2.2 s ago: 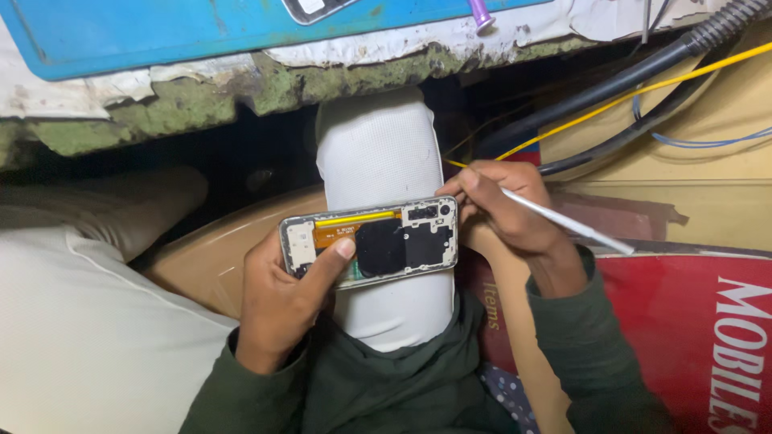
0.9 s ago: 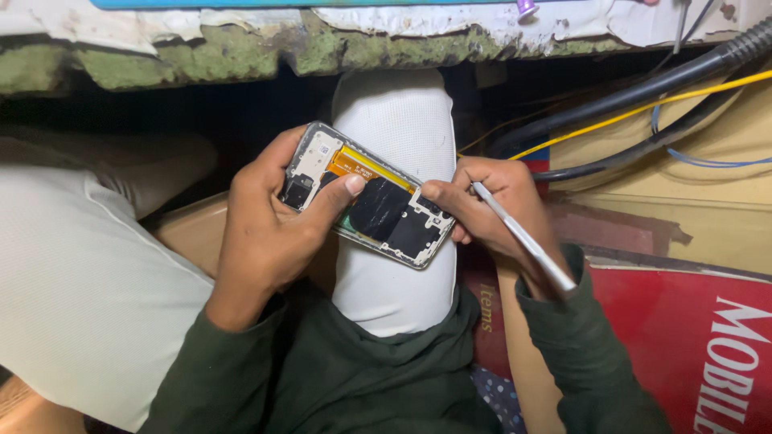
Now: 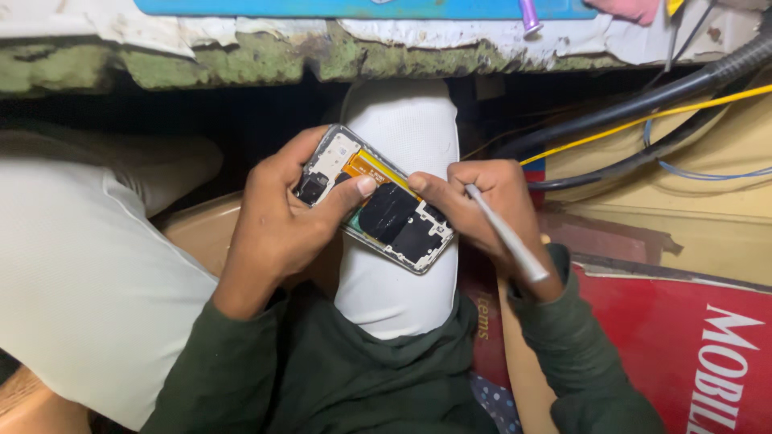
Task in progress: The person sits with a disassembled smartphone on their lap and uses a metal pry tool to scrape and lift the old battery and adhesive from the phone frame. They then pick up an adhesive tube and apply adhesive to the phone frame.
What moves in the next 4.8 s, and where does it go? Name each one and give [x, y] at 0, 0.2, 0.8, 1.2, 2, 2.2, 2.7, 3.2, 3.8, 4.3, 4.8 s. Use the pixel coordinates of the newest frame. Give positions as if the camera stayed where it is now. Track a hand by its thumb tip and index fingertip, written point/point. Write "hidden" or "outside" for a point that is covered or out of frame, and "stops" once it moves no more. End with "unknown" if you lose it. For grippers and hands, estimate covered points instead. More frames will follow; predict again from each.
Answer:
disassembled smartphone: [374, 199] [383, 208] [380, 206] [382, 205] [380, 203] [381, 210] [356, 209] [363, 215] [365, 221] [361, 217] [374, 226]
metal pry tool: [504, 231] [549, 224] [523, 242] [493, 236] [486, 226] [500, 233] [488, 289] [488, 281] hidden hidden hidden
left hand: [373, 181]/[356, 143] [379, 190]/[367, 147] [374, 186]/[358, 159] [376, 186]/[359, 157] [376, 185]/[350, 149] [378, 197]/[365, 164] [364, 170]/[353, 152] [377, 180]/[367, 159] [376, 184]/[368, 166] [364, 179]/[359, 164] [384, 191]/[374, 171]
right hand: [419, 182]/[465, 218] [453, 178]/[447, 211] [427, 204]/[453, 224] [420, 174]/[446, 210] [408, 168]/[443, 210] [415, 179]/[423, 208] [408, 224]/[407, 225] [419, 187]/[395, 201] [408, 206]/[414, 225] [420, 226]/[412, 207] [418, 198]/[421, 224]

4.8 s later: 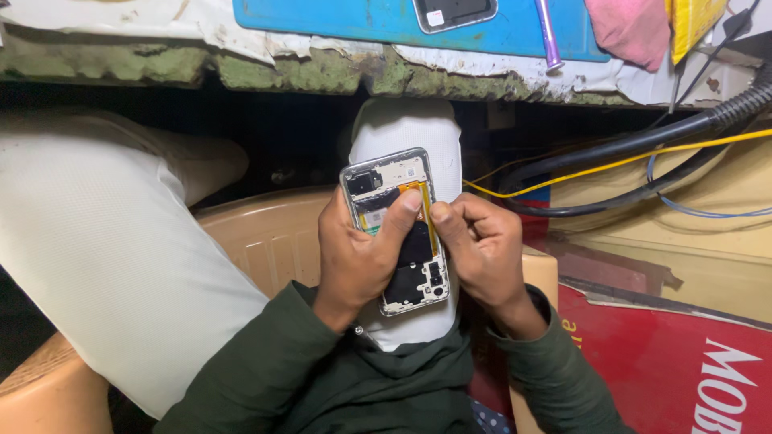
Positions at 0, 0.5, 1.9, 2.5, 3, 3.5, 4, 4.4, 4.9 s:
disassembled smartphone: [396, 231] [391, 231] [413, 251] [415, 254] [409, 250] [423, 262] stops
left hand: [411, 199]/[401, 181] [403, 197]/[394, 180] [433, 222]/[427, 202] [436, 225]/[429, 207] [430, 220]/[425, 204] [447, 236]/[439, 220] [437, 225]/[434, 210] [443, 226]/[437, 209] [438, 225]/[437, 216]
right hand: [439, 210]/[438, 234] [438, 225]/[435, 227] [464, 204]/[437, 221] [456, 211]/[448, 227] [457, 220]/[441, 214] [482, 195]/[445, 221] [457, 211]/[450, 204] [461, 192]/[449, 222] [465, 219]/[456, 161]

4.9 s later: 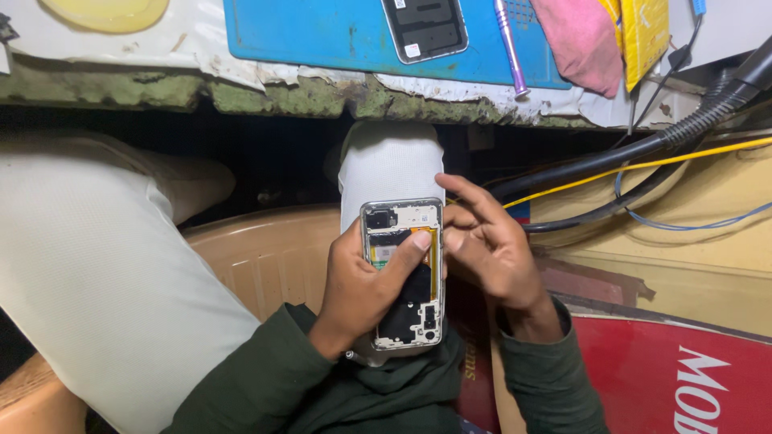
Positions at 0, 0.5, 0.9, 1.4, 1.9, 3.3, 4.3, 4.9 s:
disassembled smartphone: [404, 275] [402, 278] [406, 283] [404, 282] [408, 286] [407, 285] [406, 290] [400, 289]
left hand: [421, 240]/[420, 231] [418, 239]/[419, 229] [425, 247]/[424, 235] [423, 247]/[422, 236] [431, 255]/[429, 240] stops
right hand: [446, 234]/[436, 179] [439, 243]/[433, 195] [449, 220]/[438, 201] [444, 241]/[437, 203] [455, 230]/[445, 209] [453, 236]/[444, 212] [454, 233]/[444, 219] [457, 243]/[440, 219]

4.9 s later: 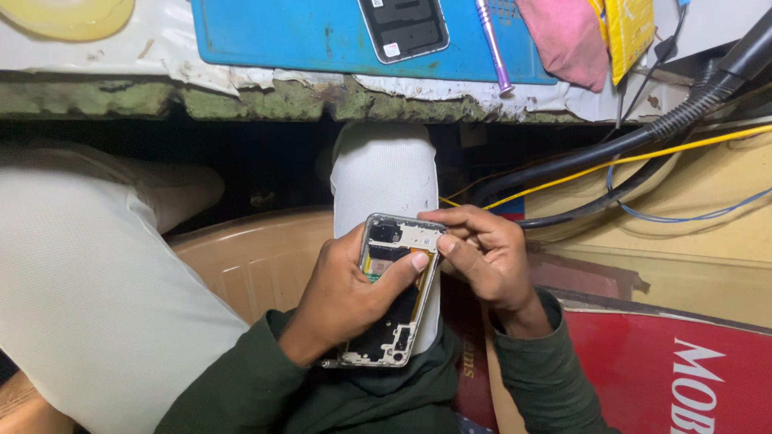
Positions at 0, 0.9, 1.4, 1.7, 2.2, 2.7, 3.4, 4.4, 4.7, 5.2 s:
disassembled smartphone: [391, 291] [385, 295] [403, 319] [388, 306] [338, 289] [339, 289] [338, 287] [340, 284] stops
left hand: [420, 260]/[417, 244] [421, 268]/[421, 253] [451, 299]/[444, 286] [449, 298]/[438, 275] [398, 280]/[395, 258] [397, 281]/[386, 265] [396, 281]/[379, 262] [398, 275]/[382, 253] [398, 274]/[381, 253] [401, 281]/[390, 257]
right hand: [447, 242]/[429, 219] [446, 248]/[430, 236] [457, 264]/[457, 272] [481, 268]/[448, 242] [417, 261]/[393, 251] [418, 245]/[400, 255] [416, 248]/[405, 257] [417, 240]/[405, 243] [412, 230]/[411, 249] [443, 235]/[411, 237]

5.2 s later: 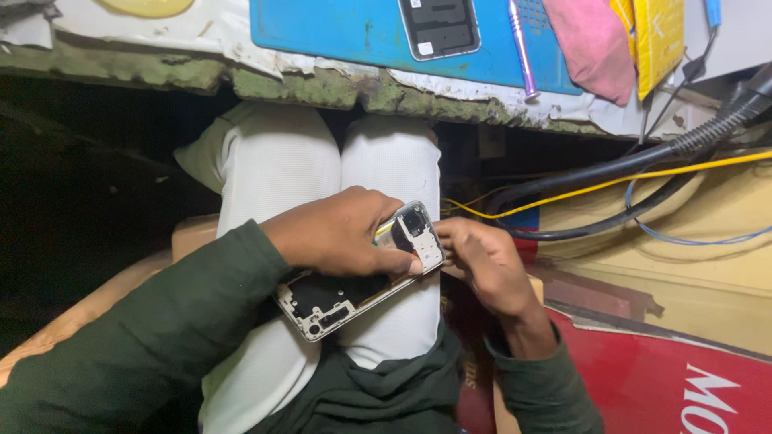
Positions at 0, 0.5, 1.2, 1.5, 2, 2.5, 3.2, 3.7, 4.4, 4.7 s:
right hand: [458, 234]/[426, 235] [433, 230]/[417, 250] [454, 229]/[432, 221] [433, 223]/[430, 231] [436, 203]/[428, 222] [436, 221]/[434, 233] [456, 217]/[431, 215] [425, 216]/[425, 225] [443, 229]/[427, 217] [429, 215]/[427, 228]

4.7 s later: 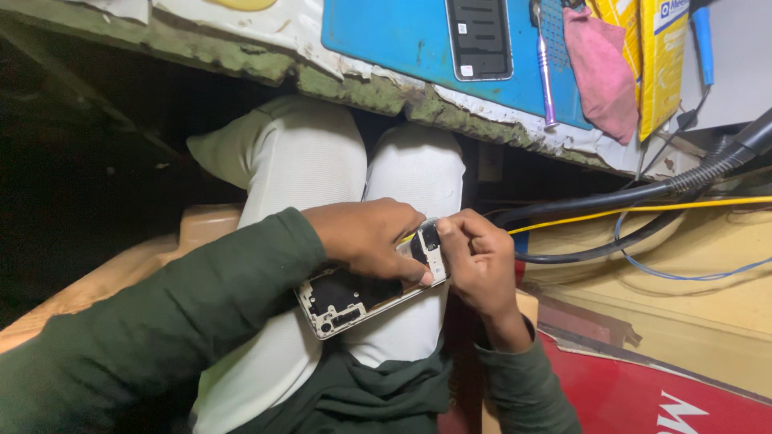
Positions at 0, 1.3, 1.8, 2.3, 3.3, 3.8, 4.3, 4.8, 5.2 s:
disassembled smartphone: [372, 278] [353, 201] [357, 202] [357, 194] [370, 211] [372, 217] [383, 224] [381, 227] [387, 232]
left hand: [425, 280]/[406, 258] [399, 217]/[401, 195] [407, 221]/[408, 208] [393, 194]/[389, 191] [406, 217]/[400, 205] [409, 227]/[397, 222] [413, 232]/[410, 219] [415, 235]/[407, 225] [419, 243]/[419, 219]
right hand: [442, 224]/[437, 238] [430, 261]/[417, 238] [424, 244]/[412, 262] [427, 270]/[409, 248] [448, 227]/[417, 260] [421, 250]/[410, 250] [444, 219]/[418, 245] [426, 244]/[418, 250] [438, 207]/[409, 240]

